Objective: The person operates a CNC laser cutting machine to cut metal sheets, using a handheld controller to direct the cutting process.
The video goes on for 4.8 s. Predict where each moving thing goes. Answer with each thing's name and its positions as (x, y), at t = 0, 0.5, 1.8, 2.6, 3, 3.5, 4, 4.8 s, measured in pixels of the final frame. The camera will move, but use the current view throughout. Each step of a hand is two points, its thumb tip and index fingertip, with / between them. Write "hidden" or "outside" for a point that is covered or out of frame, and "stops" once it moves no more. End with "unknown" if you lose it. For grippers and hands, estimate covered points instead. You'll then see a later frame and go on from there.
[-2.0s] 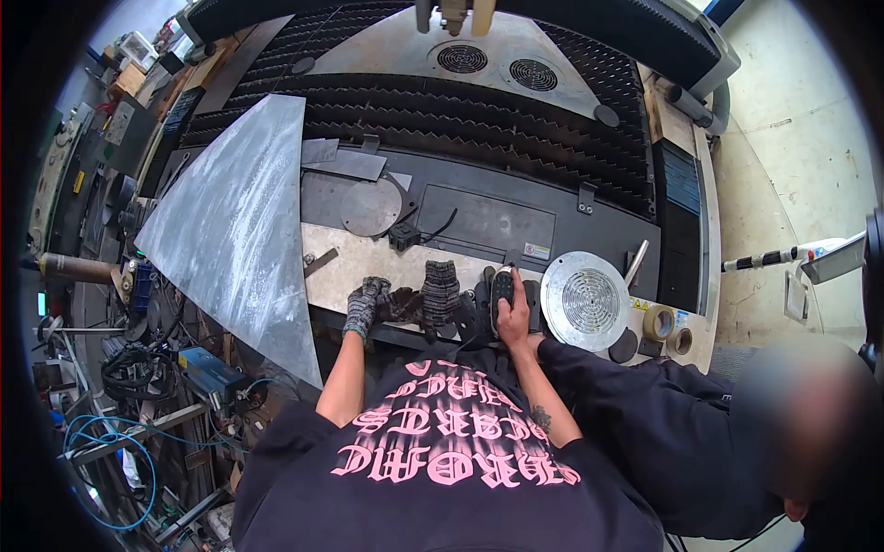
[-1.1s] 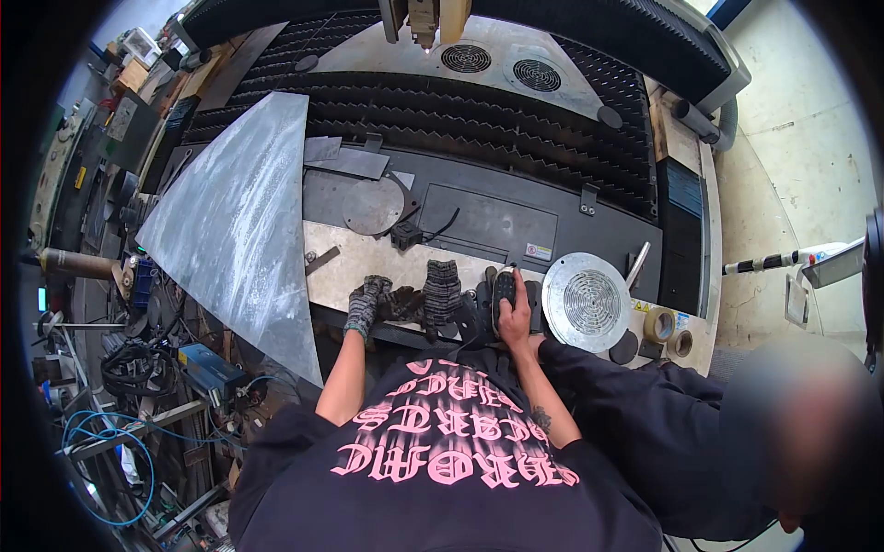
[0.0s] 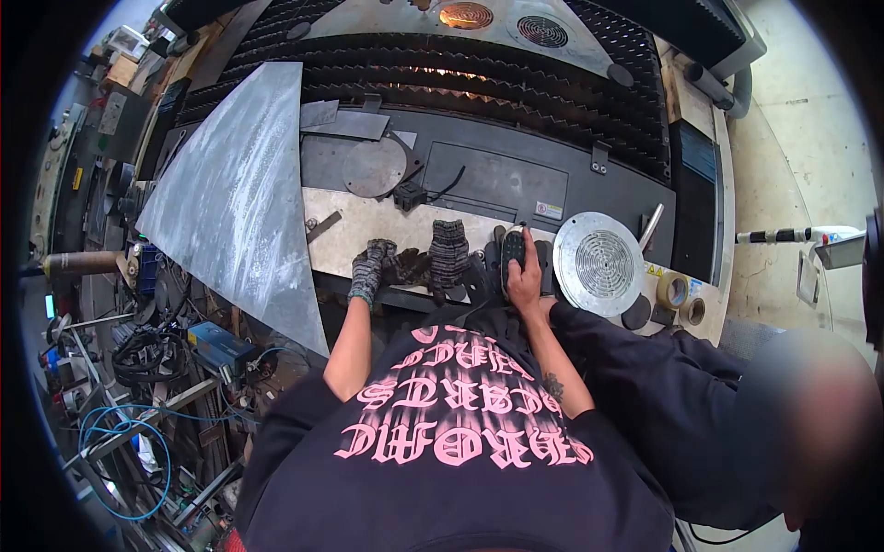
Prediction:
left hand: (381, 242)/(389, 246) (381, 245)/(389, 248) (377, 257)/(387, 260) (381, 260)/(387, 262) stops

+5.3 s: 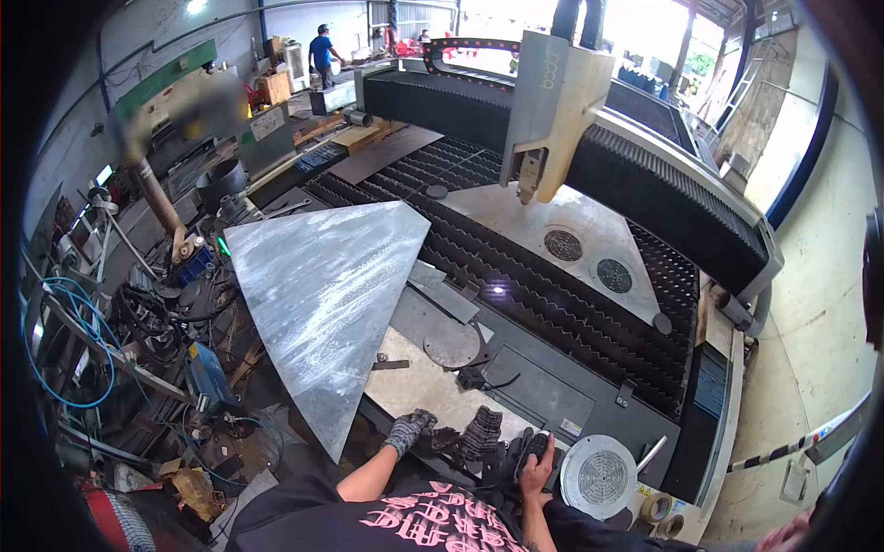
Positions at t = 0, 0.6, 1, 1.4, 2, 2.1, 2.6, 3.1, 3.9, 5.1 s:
black handheld remote controller: (535, 450) (536, 449) (539, 450) (539, 448) (535, 449) (536, 449) (537, 449) (537, 449) (561, 459) (537, 449)
right hand: (535, 456)/(552, 435) (538, 454)/(555, 432) (538, 456)/(556, 436) (538, 456)/(556, 434) (536, 454)/(552, 433) (537, 454)/(553, 434) (538, 455)/(554, 435) (538, 455)/(553, 435) (563, 460)/(585, 445) (537, 457)/(553, 436)

